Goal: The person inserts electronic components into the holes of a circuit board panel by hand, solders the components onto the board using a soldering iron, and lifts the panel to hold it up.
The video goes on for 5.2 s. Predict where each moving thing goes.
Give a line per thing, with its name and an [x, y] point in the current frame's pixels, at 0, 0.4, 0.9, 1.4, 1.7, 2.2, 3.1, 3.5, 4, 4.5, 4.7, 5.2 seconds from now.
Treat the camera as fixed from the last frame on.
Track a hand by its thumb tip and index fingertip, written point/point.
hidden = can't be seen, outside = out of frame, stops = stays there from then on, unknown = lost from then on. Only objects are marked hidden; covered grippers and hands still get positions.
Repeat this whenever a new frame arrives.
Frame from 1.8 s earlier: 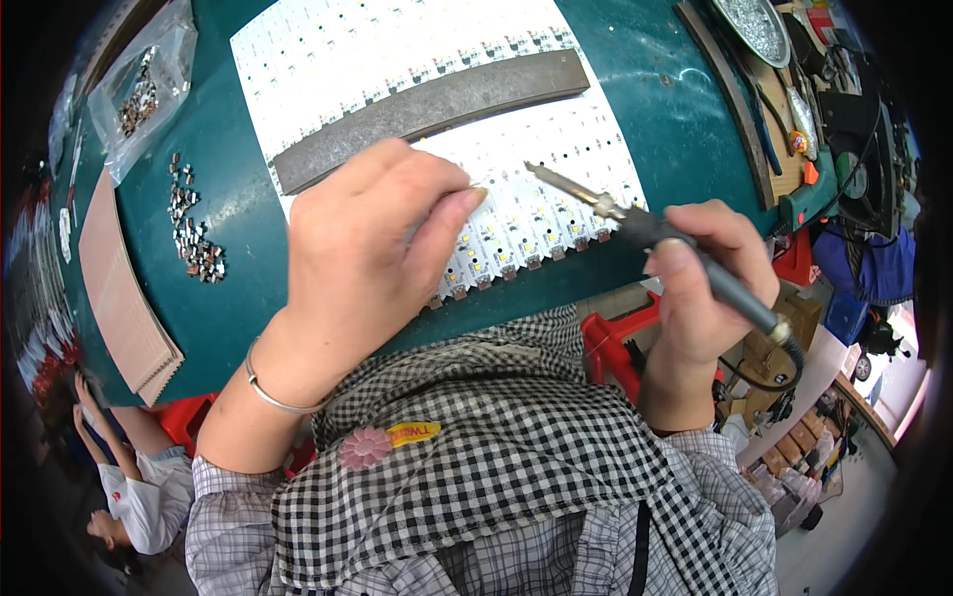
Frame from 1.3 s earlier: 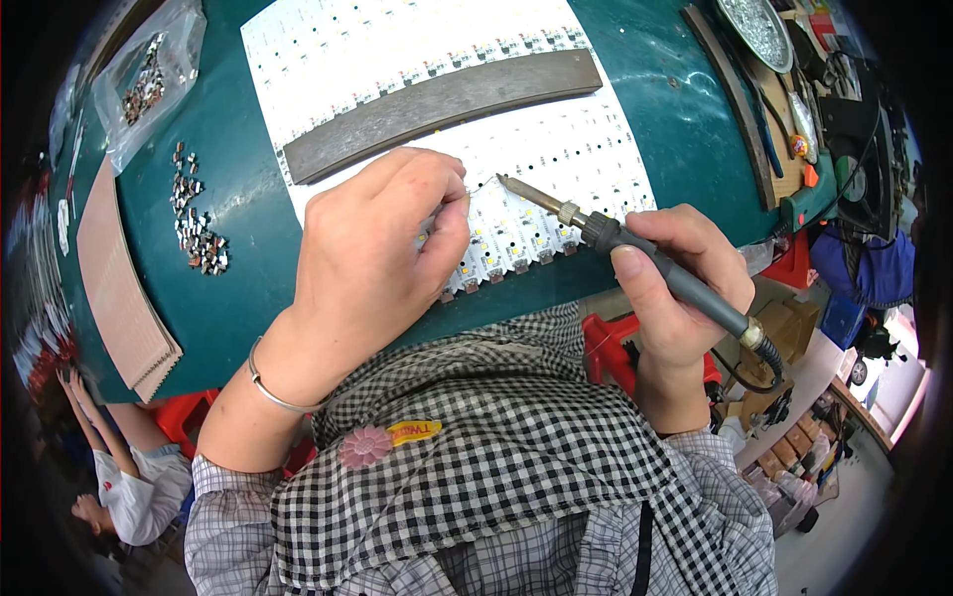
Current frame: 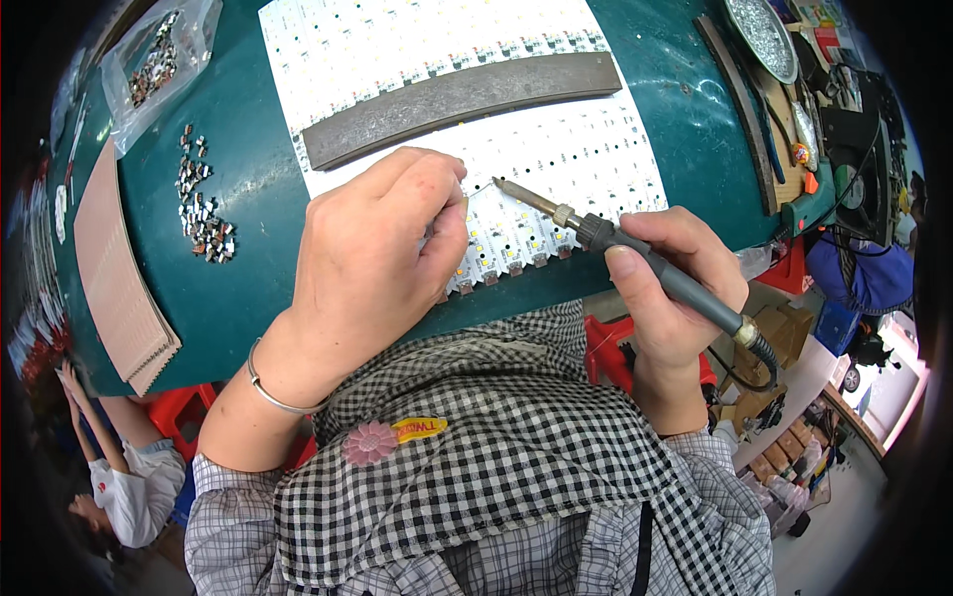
grey soldering iron: [622, 249] [620, 253] [798, 130] [661, 231] [628, 241] [603, 252] [626, 252] [580, 257] [566, 272] [763, 150] [793, 113] [601, 249]
thin solder wire: [474, 192] [479, 189] [437, 205] [456, 203] [443, 206] [452, 202] [428, 217] [429, 206] [435, 203] [404, 206] [360, 239] [434, 206]
left hand: [445, 203]/[445, 205] [454, 198]/[454, 197] [412, 211]/[406, 215] [426, 220]/[425, 216] [416, 218]/[414, 221] [429, 214]/[424, 217] [407, 227]/[398, 224] [406, 217]/[407, 218] [418, 211]/[415, 210] [391, 226]/[374, 226] [365, 234]/[351, 234] [411, 216]/[411, 214]
right hand: [610, 250]/[629, 223] [600, 256]/[625, 228] [777, 75]/[795, 70] [665, 238]/[682, 203] [625, 244]/[640, 216] [599, 262]/[618, 228] [639, 271]/[651, 229] [579, 270]/[596, 234] [560, 290]/[582, 253] [773, 166]/[782, 141] [777, 89]/[792, 83] [606, 261]/[617, 227]

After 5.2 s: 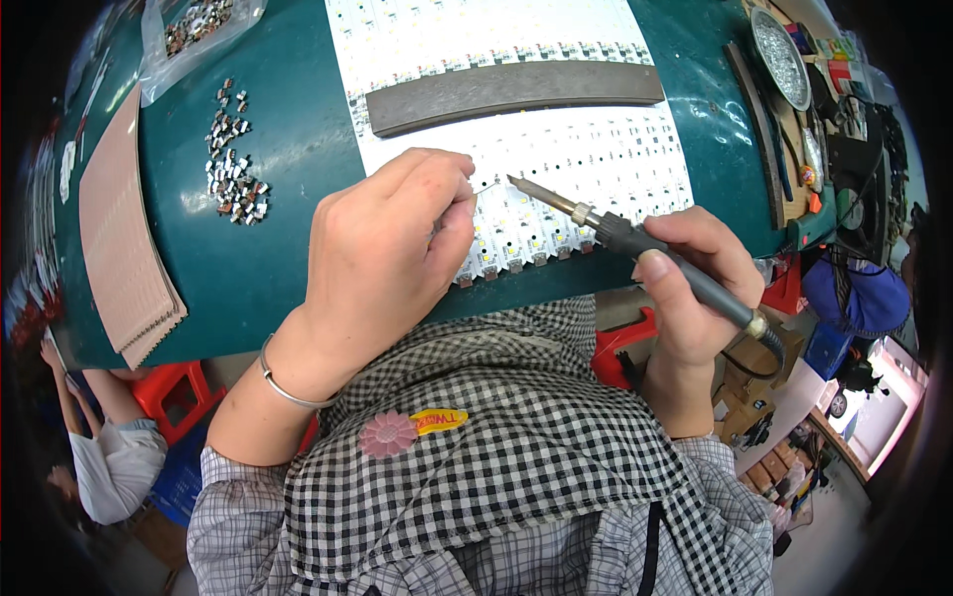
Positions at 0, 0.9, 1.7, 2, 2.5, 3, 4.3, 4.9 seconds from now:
grey soldering iron: [637, 246] [617, 256] [590, 265] [625, 249] [807, 150] [622, 249] [637, 245] [581, 257]
thin solder wire: [481, 191] [439, 204] [462, 194] [457, 202] [428, 216] [466, 193] [441, 198] [450, 191]
left hand: [455, 199]/[458, 196] [423, 209]/[418, 212] [438, 201]/[441, 202] [436, 208]/[438, 206] [417, 217]/[411, 217] [438, 199]/[438, 201] [419, 210]/[417, 213] [424, 208]/[424, 203]
right hand: [641, 257]/[653, 227] [617, 275]/[639, 238] [580, 285]/[599, 246] [619, 265]/[641, 226] [792, 122]/[804, 109] [617, 256]/[629, 224] [626, 259]/[653, 228] [565, 266]/[586, 238]

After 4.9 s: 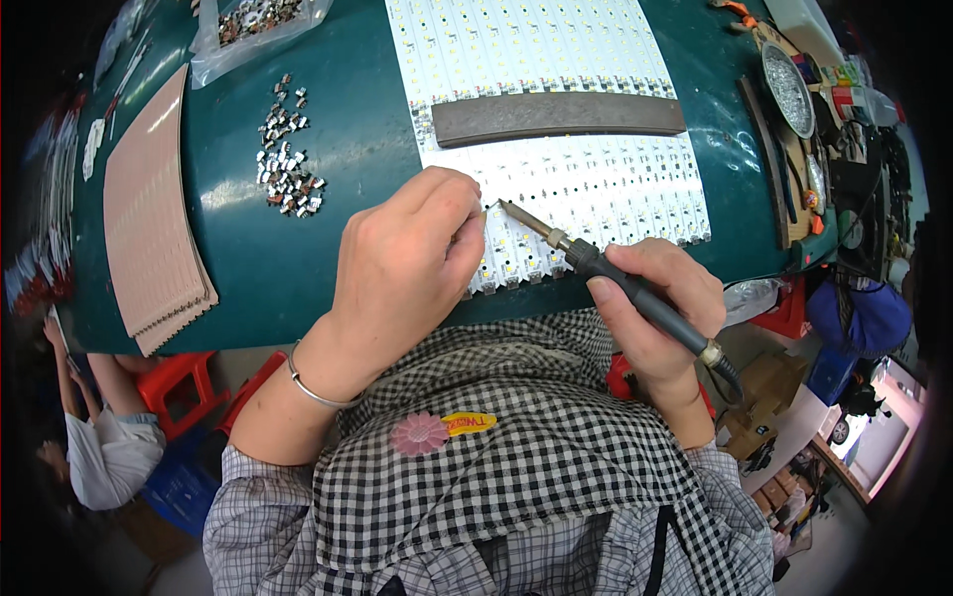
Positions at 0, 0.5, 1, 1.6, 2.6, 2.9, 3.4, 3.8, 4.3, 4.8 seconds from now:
grey soldering iron: [608, 273] [618, 275] [594, 283] [577, 285] [756, 236] [629, 272] [621, 281] [574, 280] [565, 286] [563, 286]
thin solder wire: [490, 206] [485, 213] [455, 219] [466, 217] [406, 230] [433, 219] [449, 220] [442, 221] [447, 216] [450, 215]
left hand: [463, 221]/[465, 215] [467, 217]/[470, 212] [439, 224]/[437, 222] [447, 224]/[445, 220] [402, 229]/[400, 227] [418, 228]/[417, 227] [429, 234]/[426, 235] [424, 229]/[422, 232] [428, 223]/[426, 225] [429, 225]/[435, 215]
right hand: [592, 281]/[613, 256] [602, 289]/[624, 259] [578, 295]/[600, 267] [562, 301]/[583, 271] [748, 234]/[766, 215] [619, 280]/[640, 256] [608, 294]/[634, 266] [556, 299]/[581, 268] [544, 309]/[572, 273] [539, 308]/[569, 274]

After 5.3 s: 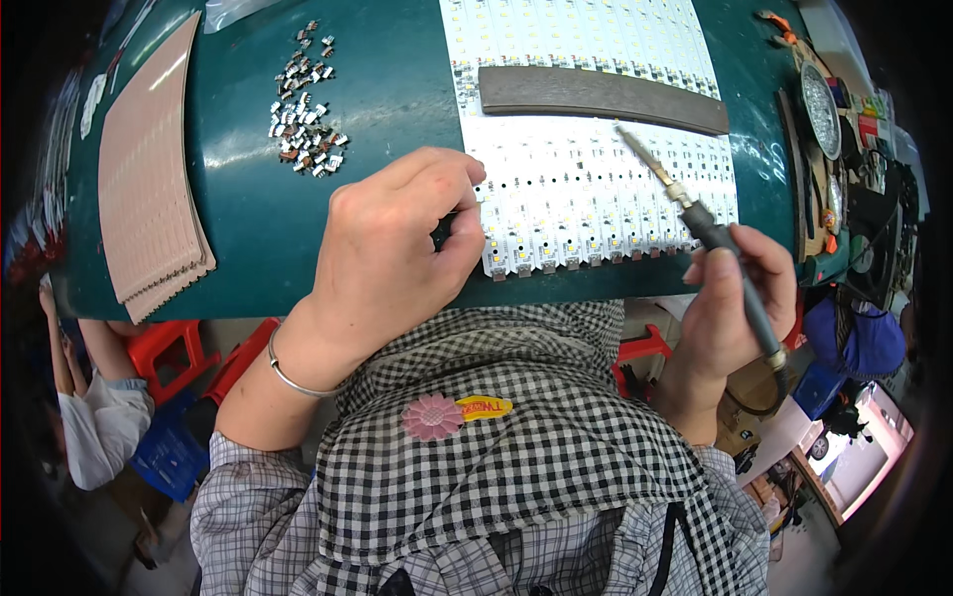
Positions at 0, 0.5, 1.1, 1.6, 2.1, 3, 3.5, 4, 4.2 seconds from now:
grey soldering iron: [712, 238] [866, 236] [810, 256] [605, 276] [808, 223] [838, 194] stops
thin solder wire: hidden hidden [468, 210] [444, 222] [430, 215] hidden hidden hidden hidden
dark grey metal bar: [606, 94] [606, 94] [606, 94] [606, 94] [606, 94] [606, 94] [606, 77] [774, 184] [779, 188]
white circuit board panel with tan back: [599, 121] [599, 121] [599, 121] [599, 121] [599, 121] [599, 121] [599, 121] [599, 121] [593, 83]
left hand: [461, 204]/[461, 206] [462, 212]/[464, 207] [450, 216]/[448, 211] [427, 233]/[418, 226] [419, 230]/[411, 226] [401, 192]/[399, 184] [439, 173]/[406, 149] [427, 158]/[397, 137] [426, 154]/[400, 130]
right hand: [710, 250]/[734, 224] [866, 247]/[870, 240] [827, 274]/[826, 248] [600, 295]/[623, 266] [829, 247]/[828, 235] [734, 105]/[736, 85] [593, 93]/[623, 73] [745, 164]/[764, 173] [667, 129]/[673, 146]

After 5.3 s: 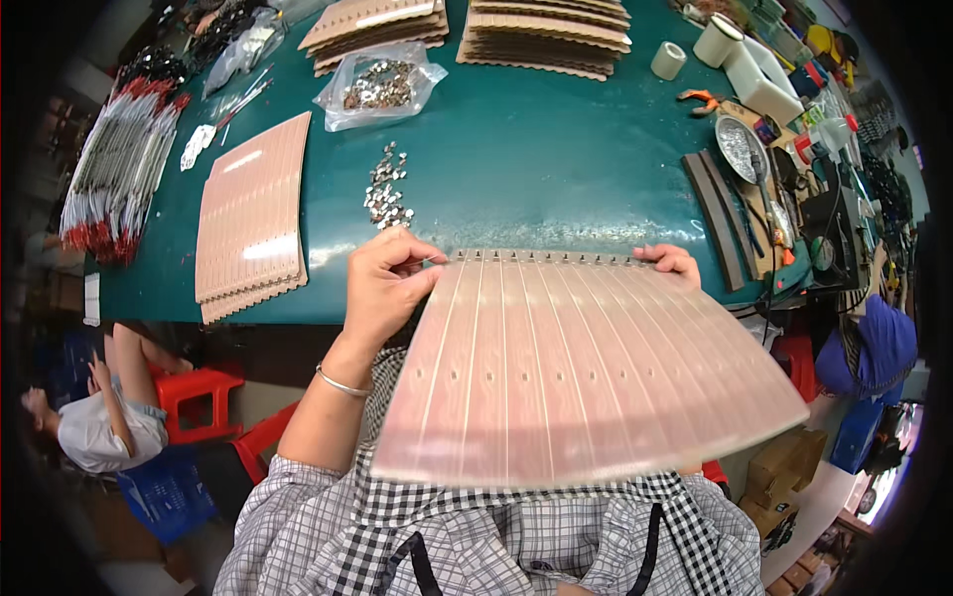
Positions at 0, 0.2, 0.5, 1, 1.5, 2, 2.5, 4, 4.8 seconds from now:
white circuit board panel with tan back: [573, 358] [568, 380] [567, 392] [567, 399] [567, 401] [566, 399] [563, 390] [597, 109] [631, 242]
left hand: [435, 270]/[434, 256] [440, 280]/[437, 254] [455, 277]/[453, 251] [444, 278]/[447, 257] [443, 279]/[442, 252] [440, 278]/[436, 252] [447, 278]/[446, 251] [378, 211]/[287, 146] [454, 255]/[433, 231]
right hand: [633, 273]/[652, 266] [647, 278]/[662, 272] [651, 280]/[667, 268] [633, 271]/[650, 258] [626, 267]/[639, 260] [632, 270]/[643, 255] [648, 284]/[642, 267] [740, 170]/[756, 173] [688, 232]/[690, 221]

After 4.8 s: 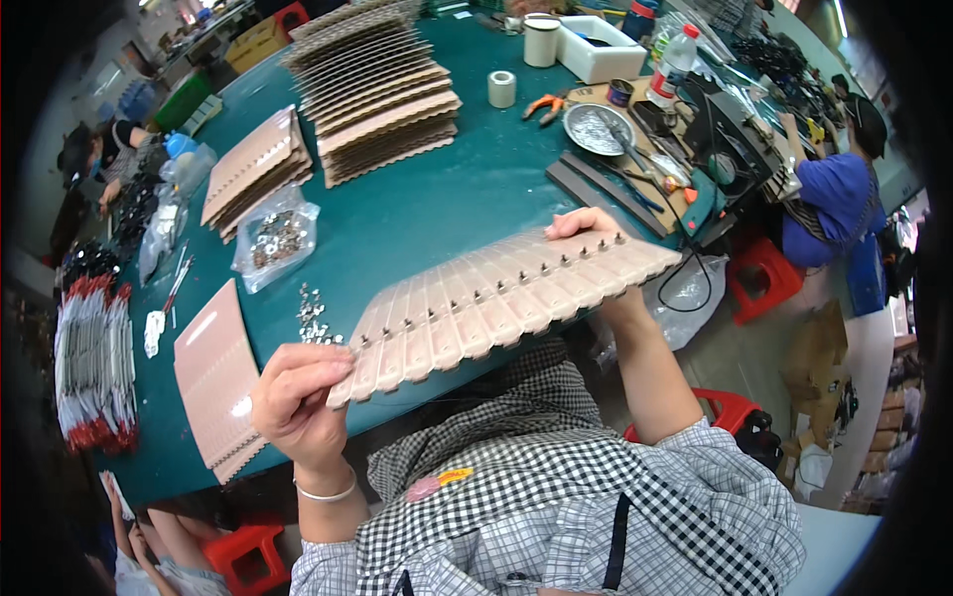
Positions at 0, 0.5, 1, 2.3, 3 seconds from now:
white circuit board panel with tan back: [491, 298] [482, 304] [470, 301] [493, 315] [504, 346]
left hand: [362, 374]/[339, 364] [353, 366]/[332, 348] [353, 354]/[331, 335] [342, 385]/[316, 356] [400, 415]/[394, 405]
right hand: [564, 246]/[564, 235] [563, 268]/[566, 242] [575, 267]/[566, 240] [552, 277]/[554, 253] [658, 312]/[611, 310]

